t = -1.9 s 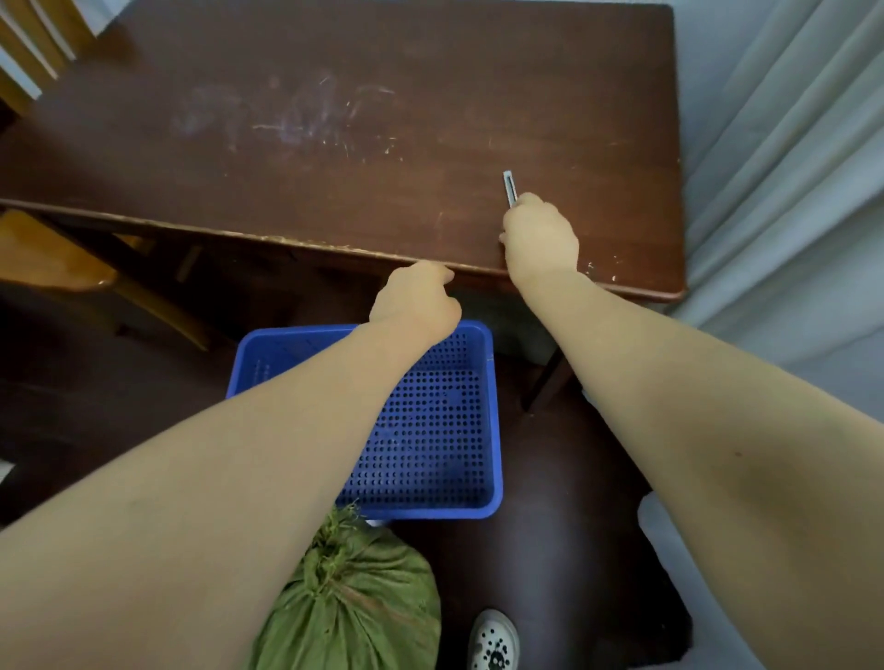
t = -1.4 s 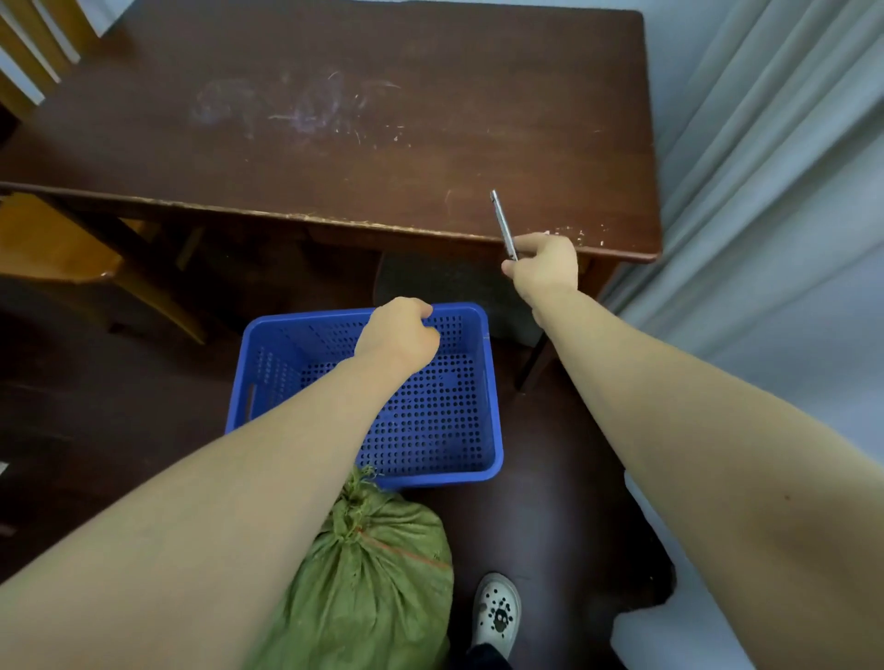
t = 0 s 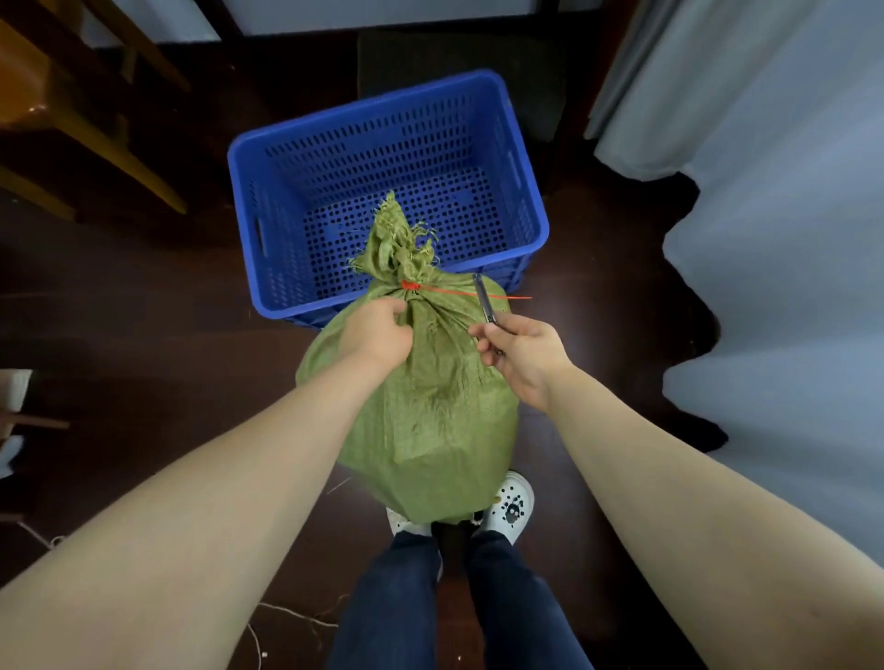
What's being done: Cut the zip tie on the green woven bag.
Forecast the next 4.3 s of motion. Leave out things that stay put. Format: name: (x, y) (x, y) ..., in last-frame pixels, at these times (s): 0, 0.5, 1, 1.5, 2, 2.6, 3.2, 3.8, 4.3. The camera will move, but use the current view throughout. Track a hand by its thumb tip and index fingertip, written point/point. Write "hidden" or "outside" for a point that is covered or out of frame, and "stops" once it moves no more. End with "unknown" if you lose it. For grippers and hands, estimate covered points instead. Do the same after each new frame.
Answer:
silver utility knife: (488, 308) (481, 316) (449, 294) (458, 314) (496, 322) (462, 337) (496, 350) (512, 362) (486, 364)
green woven bag: (421, 387) (421, 387) (411, 403) (399, 436) (425, 415) (435, 410) (434, 416) (431, 424) (431, 425)
left hand: (399, 322)/(401, 296) (432, 273)/(435, 258) (403, 289)/(383, 289) (375, 362)/(349, 309) (410, 340)/(386, 336) (461, 393)/(447, 347) (453, 337)/(441, 367) (461, 366)/(450, 380) (459, 388)/(452, 383)
right hand: (487, 333)/(479, 319) (479, 325)/(477, 325) (432, 302)/(453, 319) (445, 314)/(428, 327) (473, 311)/(487, 330) (426, 333)/(450, 353) (469, 367)/(467, 362) (478, 374)/(479, 375) (476, 368)/(473, 375)

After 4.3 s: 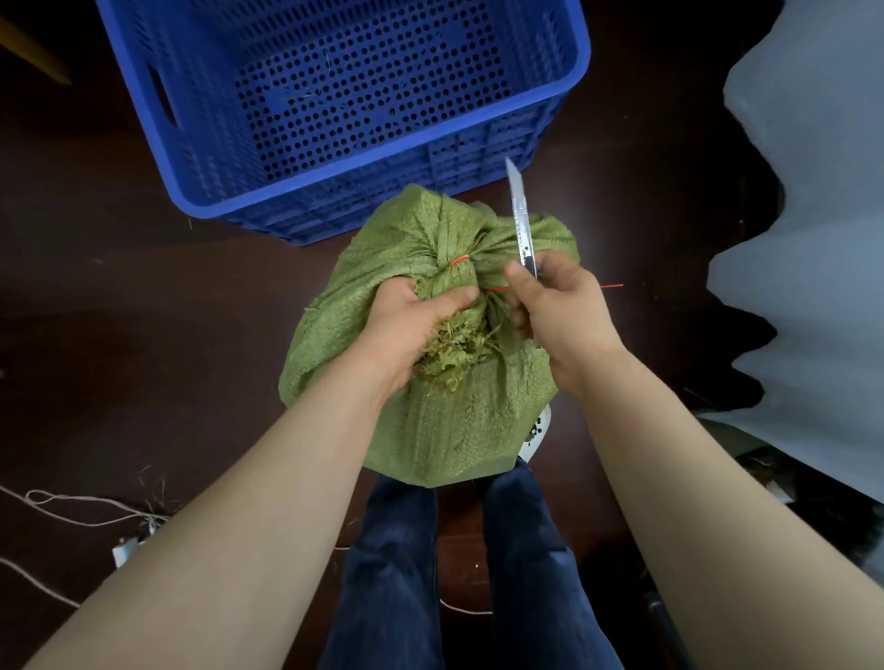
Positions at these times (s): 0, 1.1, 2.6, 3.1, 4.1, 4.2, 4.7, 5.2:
silver utility knife: (526, 251) (515, 264) (504, 242) (501, 238) (516, 254) (527, 258) (579, 276) (570, 256)
green woven bag: (431, 343) (442, 329) (446, 324) (442, 321) (441, 321) (444, 320) (433, 322) (433, 323)
left hand: (482, 294)/(470, 286) (497, 272)/(493, 260) (495, 262)/(494, 248) (494, 264)/(495, 246) (494, 263)/(497, 250) (500, 265)/(502, 250) (489, 256)/(475, 249) (505, 261)/(491, 257)
right hand: (507, 261)/(504, 271) (519, 278)/(511, 237) (515, 265)/(509, 222) (515, 267)/(507, 223) (518, 259)/(506, 240) (510, 258)/(502, 262) (563, 253)/(546, 278) (557, 268)/(549, 247)

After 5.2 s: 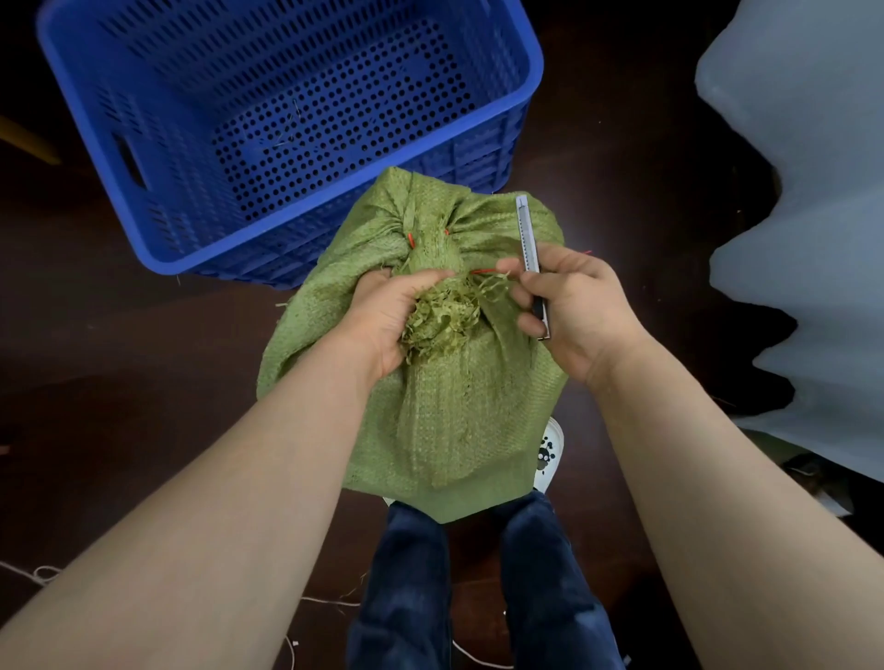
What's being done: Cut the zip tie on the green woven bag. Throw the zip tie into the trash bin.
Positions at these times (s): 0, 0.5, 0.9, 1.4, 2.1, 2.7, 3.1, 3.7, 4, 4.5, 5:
silver utility knife: (533, 268) (492, 249) (536, 135) (512, 170) (641, 272) (820, 624) outside (658, 516) (624, 483) (660, 490) hidden
red zip tie: (489, 272) (489, 272) (489, 272) (489, 272) (600, 267) (730, 541) (847, 550) (830, 523) (830, 523) (830, 523) hidden
green woven bag: (425, 352) (432, 353) (441, 359) (429, 353) (425, 341) (379, 266) stops
left hand: (462, 281)/(451, 279) (409, 226)/(476, 255) (477, 274)/(452, 138) (463, 194)/(446, 190) (467, 223)/(386, 98) (728, 515)/(740, 501) (842, 577)/(844, 558) (653, 494)/(651, 481) (616, 458)/(615, 451) (646, 471)/(645, 461) (649, 431)/(670, 392)
right hand: (521, 283)/(508, 261) (434, 291)/(458, 266) (480, 173)/(494, 179) (463, 162)/(473, 193) (610, 244)/(598, 251) (785, 573)/(793, 593) outside (647, 521)/(650, 516) (618, 482)/(623, 482) (634, 493)/(634, 482) (651, 443)/(665, 440)

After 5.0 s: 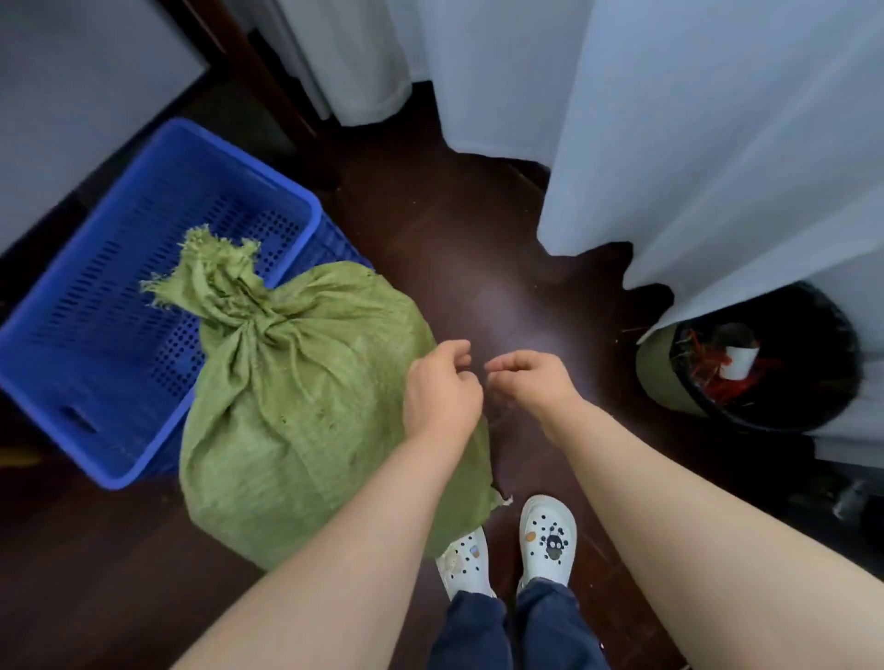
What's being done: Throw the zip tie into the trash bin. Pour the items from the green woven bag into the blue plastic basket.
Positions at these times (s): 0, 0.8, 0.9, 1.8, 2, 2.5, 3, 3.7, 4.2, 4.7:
green woven bag: (318, 407) (385, 418) (387, 438) (377, 487) (374, 488) (366, 372) (291, 197) (297, 222) (339, 227) (348, 239)
left hand: (456, 372)/(465, 340) (298, 341)/(169, 346) (267, 380)/(163, 376) (135, 574)/(139, 572) (91, 587)/(103, 586) outside outside outside outside outside
right hand: (493, 383)/(487, 374) (309, 423)/(323, 369) (305, 434)/(309, 405) (329, 415)/(339, 413) (309, 431)/(320, 428) outside unknown

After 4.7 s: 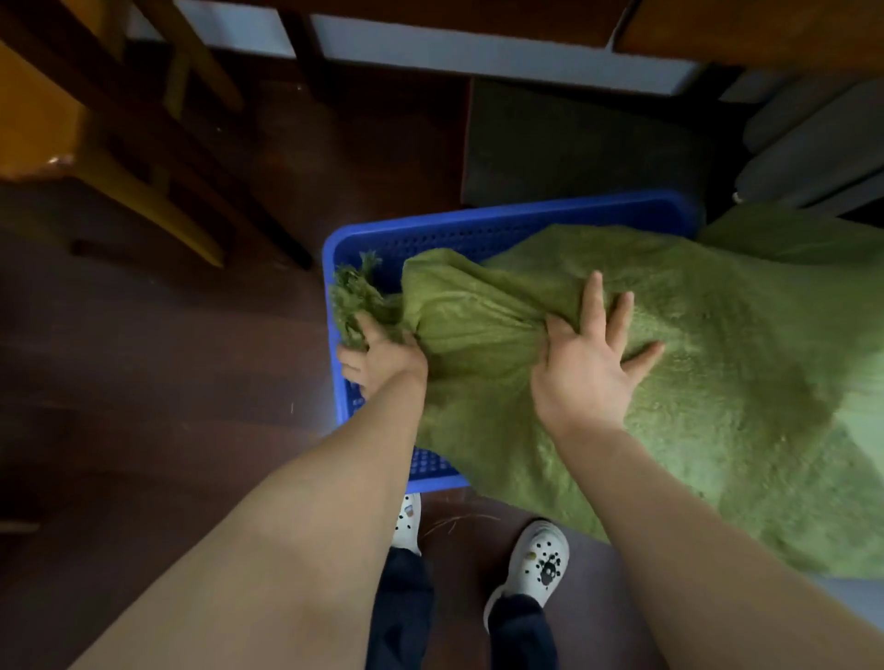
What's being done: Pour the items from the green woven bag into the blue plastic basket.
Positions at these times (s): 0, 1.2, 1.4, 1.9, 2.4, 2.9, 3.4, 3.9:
green woven bag: (642, 380) (729, 404) (721, 402) (705, 401) (766, 428) outside outside outside
left hand: (402, 323)/(347, 313) (553, 370)/(508, 332) (530, 356)/(471, 335) (533, 413)/(511, 359) (537, 370)/(525, 351) (574, 374)/(558, 354) (675, 483)/(584, 327) (702, 367)/(695, 425)
right hand: (551, 345)/(540, 334) outside (875, 350)/outside outside/(875, 340) outside outside outside outside

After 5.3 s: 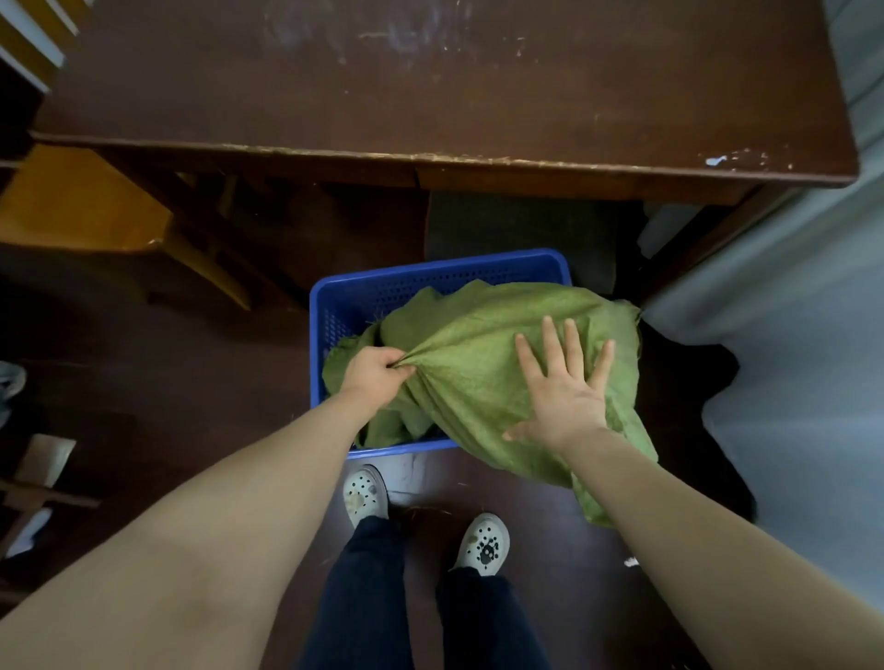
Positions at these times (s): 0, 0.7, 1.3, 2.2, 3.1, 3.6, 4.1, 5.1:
green woven bag: (497, 373) (497, 392) (512, 381) (514, 380) (490, 331) (467, 307) (476, 291) (504, 342)
left hand: (412, 368)/(417, 365) (430, 370)/(413, 335) (432, 304)/(431, 293) (497, 325)/(489, 337) (415, 269)/(396, 297) (398, 238)/(375, 275) (405, 171)/(382, 222) (440, 242)/(407, 280)
right hand: (501, 428)/(520, 328) (515, 294)/(528, 303) (547, 270)/(560, 296) (625, 356)/(651, 339) (541, 325)/(552, 344) (591, 189)/(566, 207) (667, 116)/(630, 154) (446, 378)/(481, 254)

